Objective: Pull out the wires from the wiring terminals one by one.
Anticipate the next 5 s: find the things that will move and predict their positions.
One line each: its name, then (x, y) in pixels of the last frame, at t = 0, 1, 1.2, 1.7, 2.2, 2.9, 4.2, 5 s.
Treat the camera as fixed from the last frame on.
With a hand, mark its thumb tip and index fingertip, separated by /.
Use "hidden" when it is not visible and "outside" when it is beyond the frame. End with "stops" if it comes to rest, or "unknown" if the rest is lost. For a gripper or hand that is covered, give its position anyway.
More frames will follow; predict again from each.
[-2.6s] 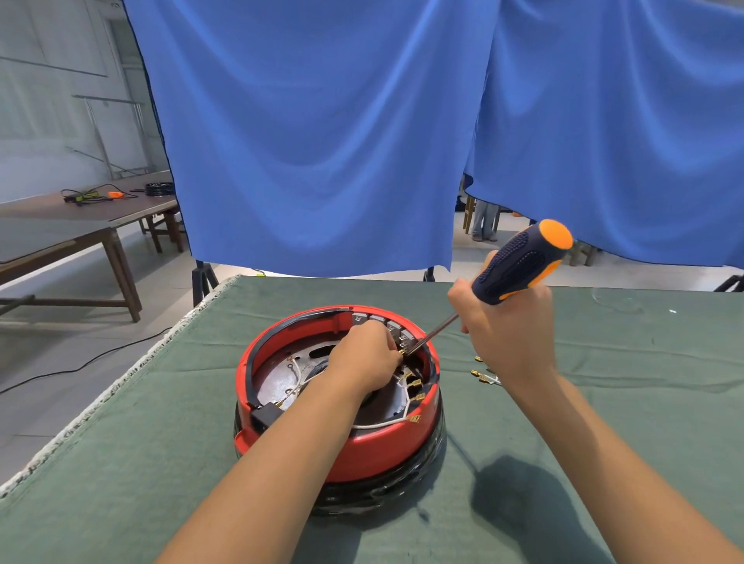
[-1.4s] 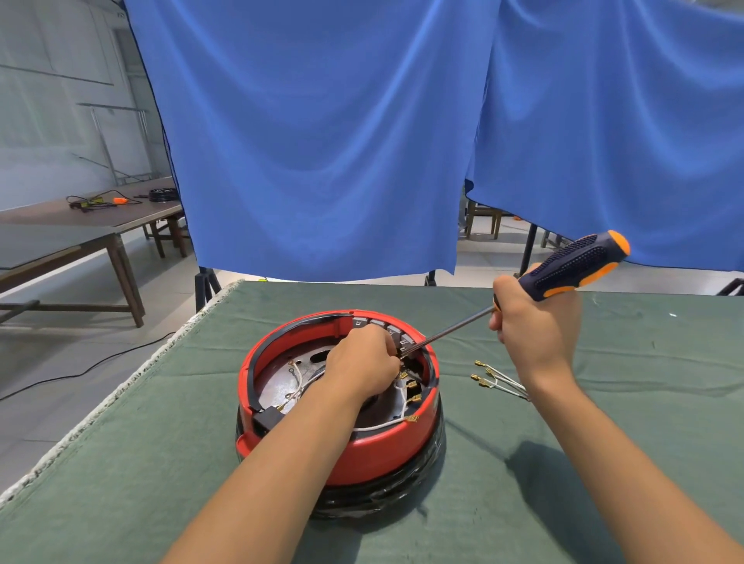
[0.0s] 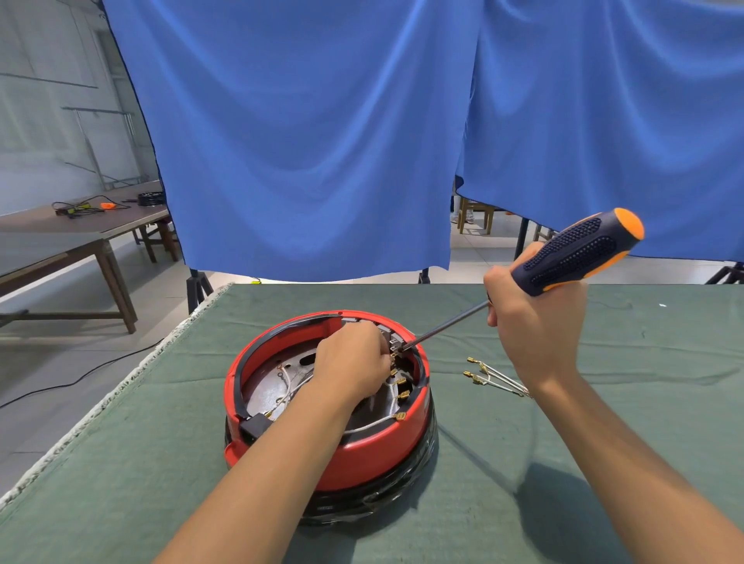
navy and orange screwdriver: (529, 279) (483, 305) (474, 309) (471, 311) (455, 294) (481, 262) (457, 252) (455, 262)
left hand: (378, 352)/(384, 358) (372, 345)/(375, 347) stops
right hand: (495, 275)/(510, 301) (449, 288)/(470, 307) (442, 294)/(464, 310) (438, 296)/(459, 315) (430, 285)/(461, 310) (451, 259)/(465, 282) (430, 255)/(446, 275) (429, 265)/(455, 281)

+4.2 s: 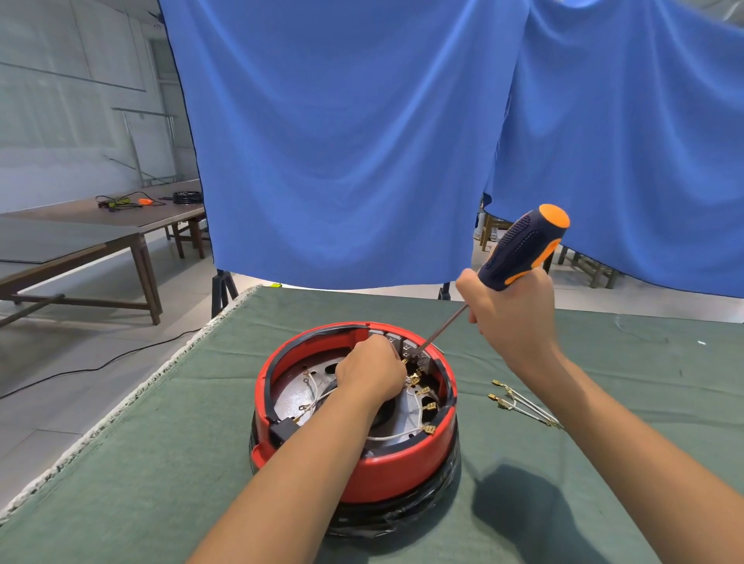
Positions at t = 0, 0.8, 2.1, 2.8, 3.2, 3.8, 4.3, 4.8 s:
navy and orange screwdriver: (494, 274) (491, 284) (521, 279) (503, 282) (514, 282) (496, 290) (515, 281) (552, 294)
round red and black appliance base: (356, 427) (356, 427) (356, 427) (356, 427) (356, 427) (356, 427) (356, 427) (358, 445)
left hand: (394, 358)/(393, 361) (392, 357)/(394, 359) (392, 357)/(392, 358) (392, 358)/(392, 358) (394, 360)/(392, 366) (392, 361)/(394, 361) (390, 367)/(396, 366) (395, 381)/(409, 386)
right hand: (467, 275)/(480, 296) (464, 285)/(489, 303) (495, 280)/(509, 298) (475, 285)/(505, 301) (487, 283)/(506, 300) (467, 289)/(498, 309) (491, 281)/(502, 302) (514, 295)/(540, 315)

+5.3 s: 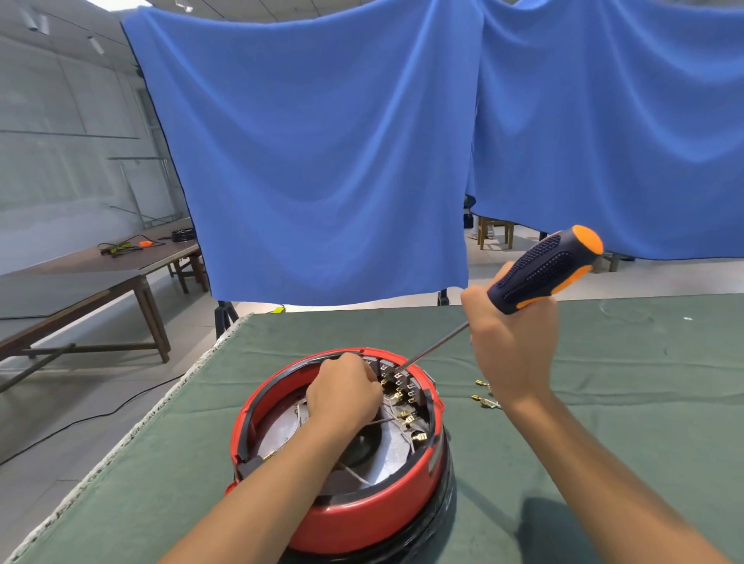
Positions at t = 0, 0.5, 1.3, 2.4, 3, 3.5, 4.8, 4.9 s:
navy and orange screwdriver: (502, 297) (460, 324) (480, 290) (491, 292) (487, 287) (470, 297) (456, 307) (464, 303)
left hand: (366, 379)/(375, 381) (383, 381)/(378, 384) (375, 384)/(383, 389) (373, 386)/(381, 394) (360, 370)/(366, 380) (367, 378)/(362, 391) (365, 376)/(370, 386) (366, 377)/(370, 388)
right hand: (470, 296)/(486, 318) (434, 315)/(457, 341) (454, 294)/(475, 315) (464, 294)/(468, 316) (458, 288)/(476, 311) (439, 300)/(459, 321) (427, 303)/(445, 327) (435, 302)/(450, 327)

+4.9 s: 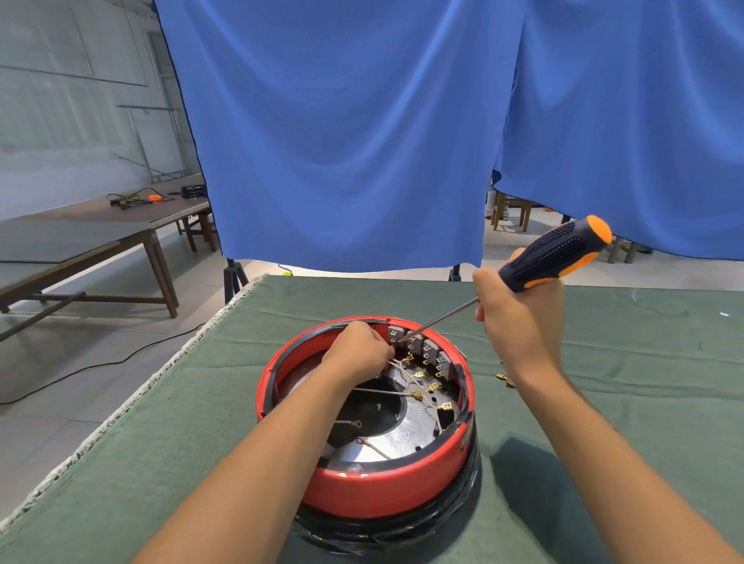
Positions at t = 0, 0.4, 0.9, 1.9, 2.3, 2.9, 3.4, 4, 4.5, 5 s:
navy and orange screwdriver: (511, 277) (520, 273) (524, 274) (518, 268) (468, 260) (455, 216) (460, 226) (484, 236) (511, 274) (482, 230)
right hand: (479, 274)/(493, 302) (490, 270)/(496, 290) (497, 268)/(503, 286) (491, 268)/(499, 289) (445, 260)/(483, 278) (438, 217)/(466, 227) (440, 232)/(471, 242) (458, 240)/(477, 261) (480, 273)/(493, 293) (460, 234)/(478, 246)

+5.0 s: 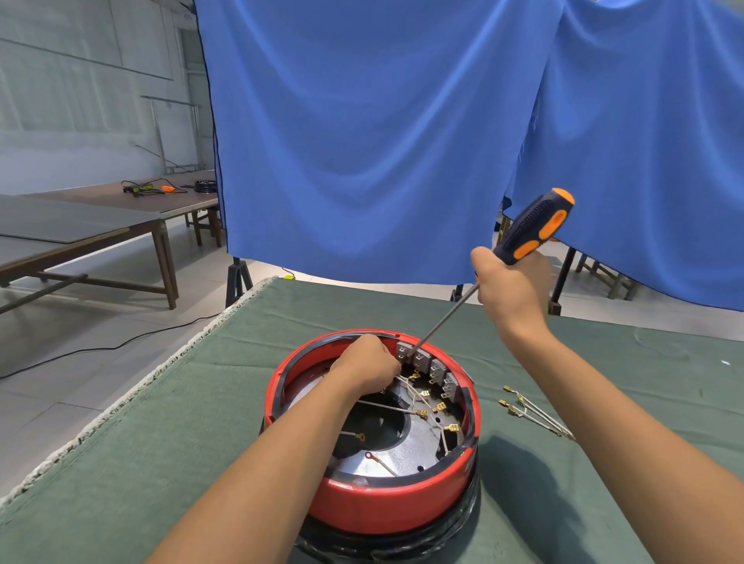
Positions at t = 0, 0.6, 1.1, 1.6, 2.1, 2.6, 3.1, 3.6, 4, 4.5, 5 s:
navy and orange screwdriver: (500, 258) (505, 251) (519, 297) (507, 307) (515, 276) (510, 321) (511, 291) (518, 281) (489, 331) (509, 277) (530, 324)
right hand: (478, 259)/(495, 273) (484, 254)/(500, 267) (489, 296)/(505, 315) (480, 299)/(503, 317) (494, 274)/(505, 295) (479, 310)/(502, 329) (483, 290)/(512, 309) (496, 279)/(507, 299) (463, 315)/(491, 334) (487, 278)/(505, 297) (501, 319)/(513, 342)

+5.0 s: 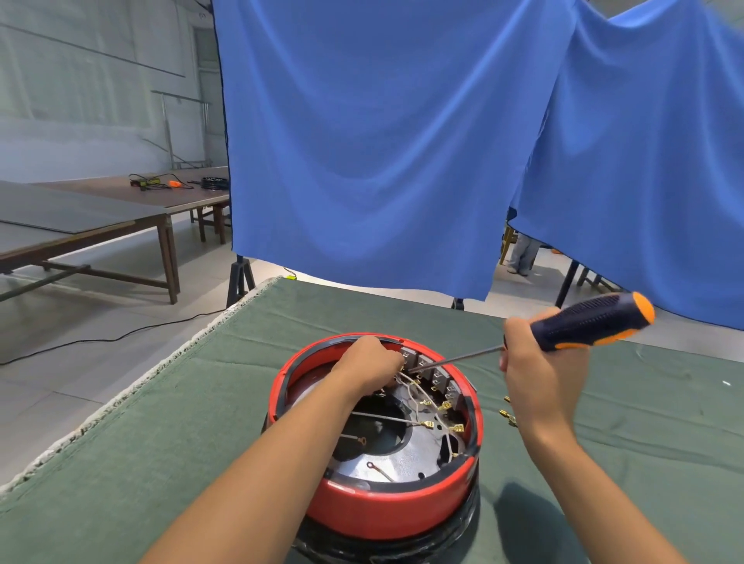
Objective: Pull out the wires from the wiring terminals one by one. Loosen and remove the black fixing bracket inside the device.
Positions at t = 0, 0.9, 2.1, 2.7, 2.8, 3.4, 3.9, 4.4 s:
navy and orange screwdriver: (537, 336) (547, 349) (523, 350) (560, 379) (548, 395) (570, 360) (610, 347) (618, 350)
round red and black appliance base: (373, 449) (373, 449) (373, 449) (366, 445) (366, 443) (380, 435) (417, 433) (407, 406)
white wire with brass terminals: (384, 417) (393, 341) (478, 340) (522, 432) (524, 443) (537, 454) stops
left hand: (392, 361)/(391, 377) (394, 322)/(406, 344) (476, 324)/(488, 343) (455, 372)/(467, 367) (460, 379)/(469, 367) (420, 344)/(388, 337) (441, 367)/(427, 365) (444, 395)/(444, 404)
right hand: (508, 329)/(519, 354) (515, 328)/(525, 352) (485, 339)/(495, 332) (535, 393)/(537, 381) (534, 407)/(528, 392) (525, 344)/(539, 353) (587, 319)/(557, 343) (592, 325)/(596, 356)

